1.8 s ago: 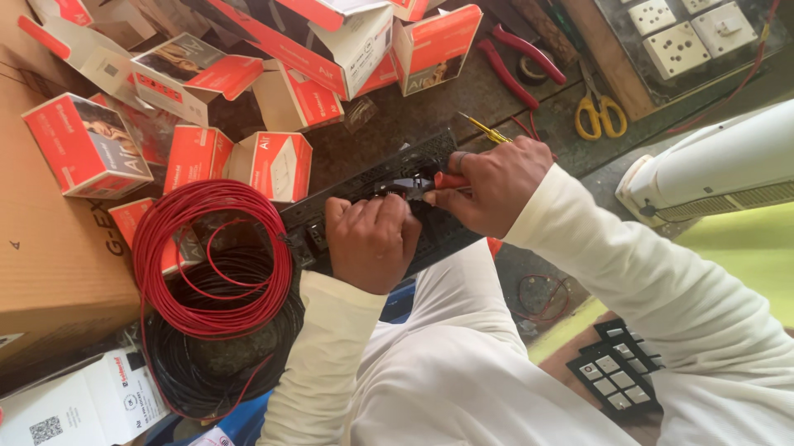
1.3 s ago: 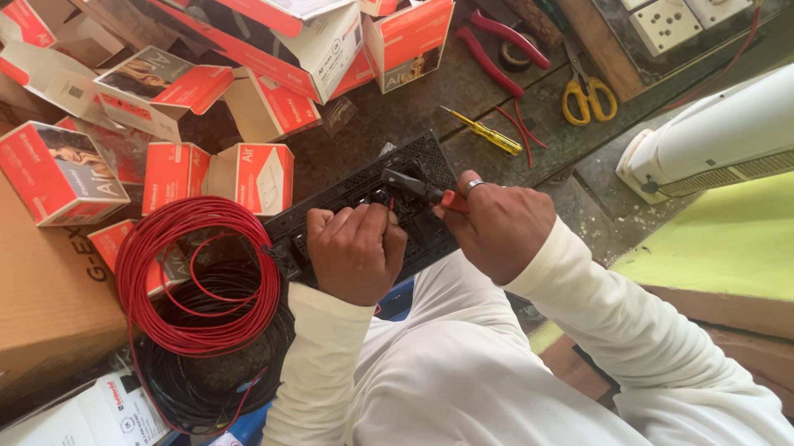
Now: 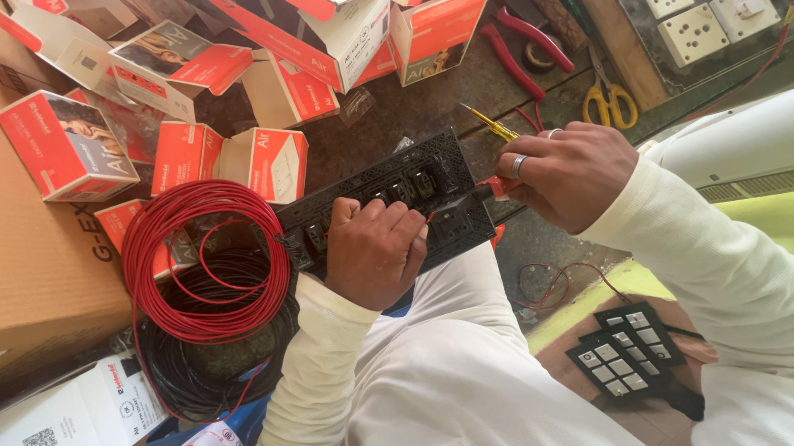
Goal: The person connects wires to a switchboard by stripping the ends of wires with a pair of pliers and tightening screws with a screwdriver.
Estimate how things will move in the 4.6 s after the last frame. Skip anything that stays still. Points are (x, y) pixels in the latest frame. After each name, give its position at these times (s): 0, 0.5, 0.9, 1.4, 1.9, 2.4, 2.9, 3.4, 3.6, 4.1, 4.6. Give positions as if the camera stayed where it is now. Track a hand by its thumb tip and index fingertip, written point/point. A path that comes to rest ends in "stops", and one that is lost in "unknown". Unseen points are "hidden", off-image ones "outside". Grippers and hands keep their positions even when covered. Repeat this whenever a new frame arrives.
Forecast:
red-handled combination pliers: (489, 190) (486, 204) (486, 217) (495, 198) (495, 201) (496, 187) (618, 147) (535, 225) (521, 235) (515, 255) (595, 232)
black switchboard panel: (387, 213) (387, 215) (388, 219) (389, 216) (389, 215) (399, 226) stops
left hand: (420, 230)/(418, 229) (423, 233)/(420, 231) (422, 239)/(423, 228) (426, 239)/(423, 233) (426, 236)/(422, 234) (441, 235)/(420, 248) (412, 217)/(401, 222) (418, 219)/(408, 224) (431, 229)/(413, 200) (456, 253)/(464, 243) (511, 311)/(486, 306)
right hand: (507, 193)/(511, 180) (499, 224)/(501, 195) (501, 240)/(495, 230) (517, 213)/(511, 186) (512, 216)/(520, 185) (508, 183)/(507, 152) (621, 152)/(623, 142) (523, 241)/(525, 224) (511, 250)/(516, 228) (512, 269)/(500, 239) (574, 253)/(568, 226)

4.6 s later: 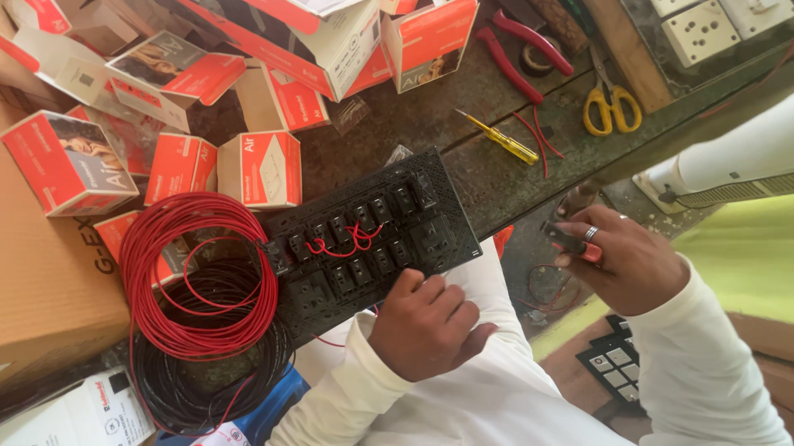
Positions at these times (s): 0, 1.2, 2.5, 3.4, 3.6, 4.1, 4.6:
red-handled combination pliers: (578, 245) (427, 246) (470, 280) (462, 158) stops
black switchboard panel: (368, 238) (353, 232) (363, 223) stops
left hand: (485, 326)/(460, 322) (386, 246)/(388, 236) (395, 231)/(389, 225) (391, 232)/(382, 229) (392, 231)/(386, 227) (390, 237)/(389, 230) (391, 238)/(390, 231)
right hand: (558, 264)/(553, 236) (422, 250)/(403, 237) (481, 304)/(462, 274) (481, 160)/(478, 137) (444, 214)/(439, 203) (414, 239)/(413, 229) (416, 236)/(411, 227)

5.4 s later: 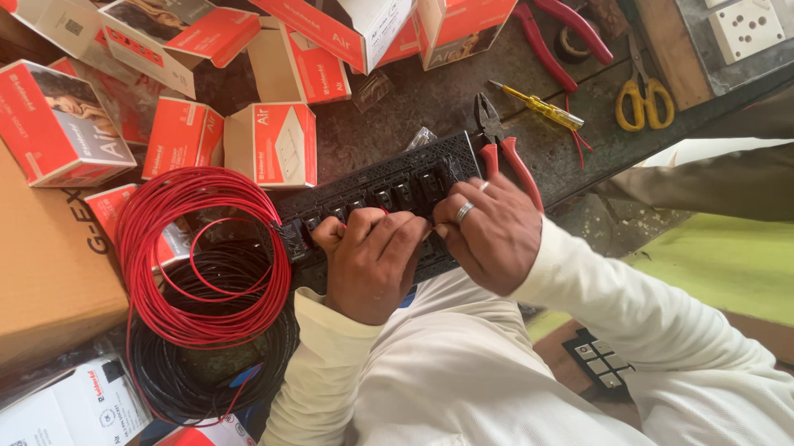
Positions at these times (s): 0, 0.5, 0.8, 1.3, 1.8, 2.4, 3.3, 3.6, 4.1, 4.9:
red-handled combination pliers: (495, 141) (495, 141) (495, 141) (495, 141) (495, 141) (495, 141) (495, 141) (495, 141) (496, 152) (498, 309)
black switchboard panel: (387, 213) (385, 215) (386, 212) (385, 212) (387, 213) (385, 214) (382, 232) stops
short red wire piece: (579, 138) (579, 138) (579, 138) (579, 138) (579, 138) (579, 138) (559, 262) (521, 316) (477, 333) (486, 311)
left hand: (420, 231)/(423, 221) (417, 234)/(423, 222) (416, 234)/(424, 222) (415, 233)/(423, 221) (418, 232)/(423, 223) (420, 234)/(427, 220) (475, 275)/(471, 256) (490, 313)/(487, 309) (458, 325)/(455, 321) (490, 301)/(493, 290)
right hand: (446, 233)/(444, 224) (461, 236)/(445, 224) (448, 235)/(446, 226) (457, 235)/(445, 221) (451, 233)/(450, 223) (463, 221)/(460, 220) (570, 251)/(579, 247) (517, 291)/(519, 285) (502, 207)/(521, 189) (519, 342)/(511, 312)

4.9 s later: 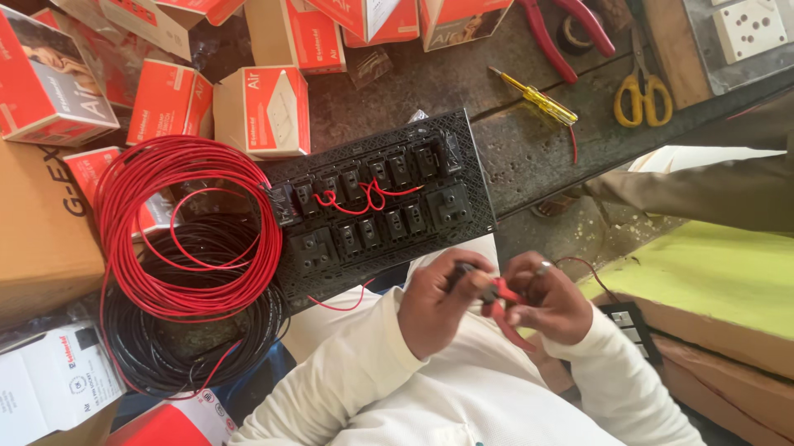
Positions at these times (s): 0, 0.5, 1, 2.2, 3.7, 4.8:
red-handled combination pliers: (493, 291) (524, 283) (507, 296) (506, 294) (603, 301) (548, 263)
short red wire piece: (481, 282) (504, 264) (520, 272) (507, 278) (564, 287) (520, 290)
left hand: (485, 279)/(489, 270) (480, 279)/(478, 265) (496, 281)/(494, 274) (493, 281)/(485, 281) (529, 298)/(518, 303) (502, 299)/(491, 303)
right hand: (512, 324)/(505, 294) (513, 305)/(506, 301) (501, 319)/(481, 309) (498, 311)/(495, 305) (613, 286)/(600, 289) (524, 284)/(536, 268)

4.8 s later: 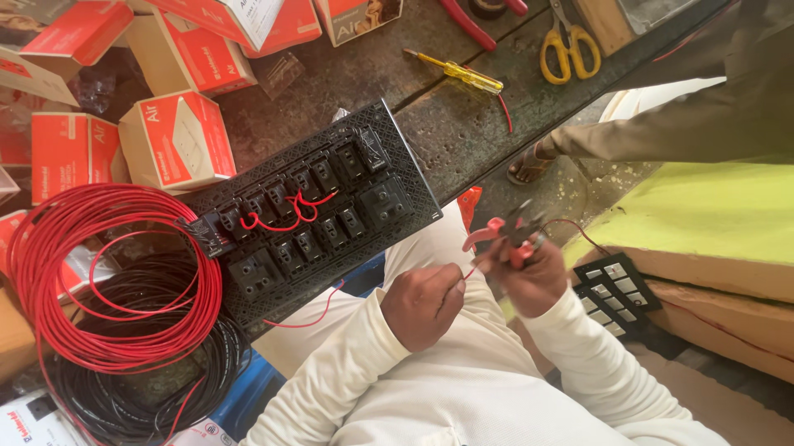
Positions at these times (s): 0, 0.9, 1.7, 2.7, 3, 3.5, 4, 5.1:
red-handled combination pliers: (509, 235) (493, 244) (480, 256) (464, 276) (464, 278) (461, 270) (470, 273) (504, 282)
short red wire piece: (469, 273) (423, 298) (435, 274) (445, 271) (441, 270) (437, 264) (455, 277) (488, 320)
left hand: (459, 285)/(451, 290) (427, 314)/(434, 292) (425, 285)/(426, 280) (441, 269)/(439, 270) (442, 270)/(437, 277) (438, 268)/(432, 273) (454, 273)/(446, 284) (486, 314)/(476, 331)
right hand: (488, 262)/(496, 244) (461, 280)/(481, 274) (471, 268)/(475, 259) (451, 290)/(464, 282) (449, 294)/(472, 278) (453, 287)/(468, 272) (461, 286)/(471, 268) (478, 264)/(510, 271)

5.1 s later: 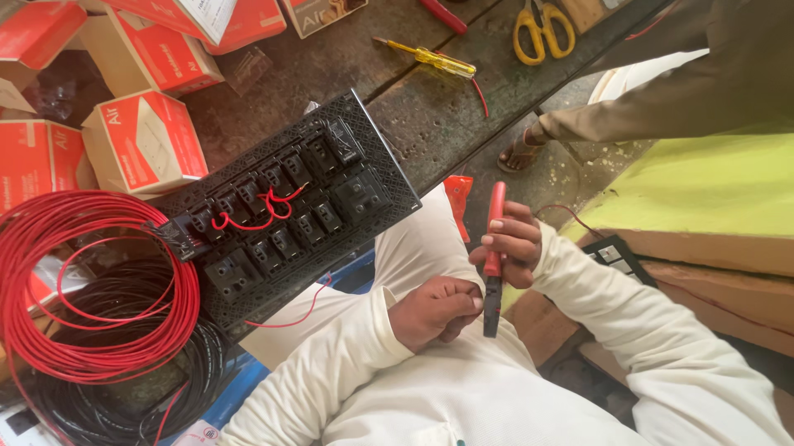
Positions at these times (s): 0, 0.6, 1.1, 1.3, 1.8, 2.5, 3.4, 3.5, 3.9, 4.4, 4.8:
red-handled combination pliers: (494, 266) (468, 253) (470, 243) (476, 242) (466, 253) (446, 262) (432, 264) (425, 260) (427, 274) (444, 279) (442, 278)
short red wire piece: (480, 305) (460, 252) (454, 257) (456, 245) (450, 253) (438, 256) (430, 267) (434, 269) (416, 271) (438, 277) (438, 274)
left hand: (477, 299)/(469, 316) (462, 251)/(447, 259) (463, 293)/(452, 297) (466, 272)/(454, 262) (443, 248)/(451, 262) (437, 253)/(433, 264) (430, 269)/(430, 281) (429, 266)/(431, 280) (403, 257)/(403, 279) (414, 263)/(408, 287) (406, 269)/(407, 294)
right hand: (468, 250)/(498, 254) (465, 263)/(470, 259) (465, 244)/(466, 251) (472, 249)/(484, 253) (464, 260)/(470, 243) (455, 258)/(451, 267) (442, 267)/(442, 277) (440, 268)/(441, 277) (432, 277)/(439, 279) (443, 298)/(441, 297) (443, 295)/(439, 282)

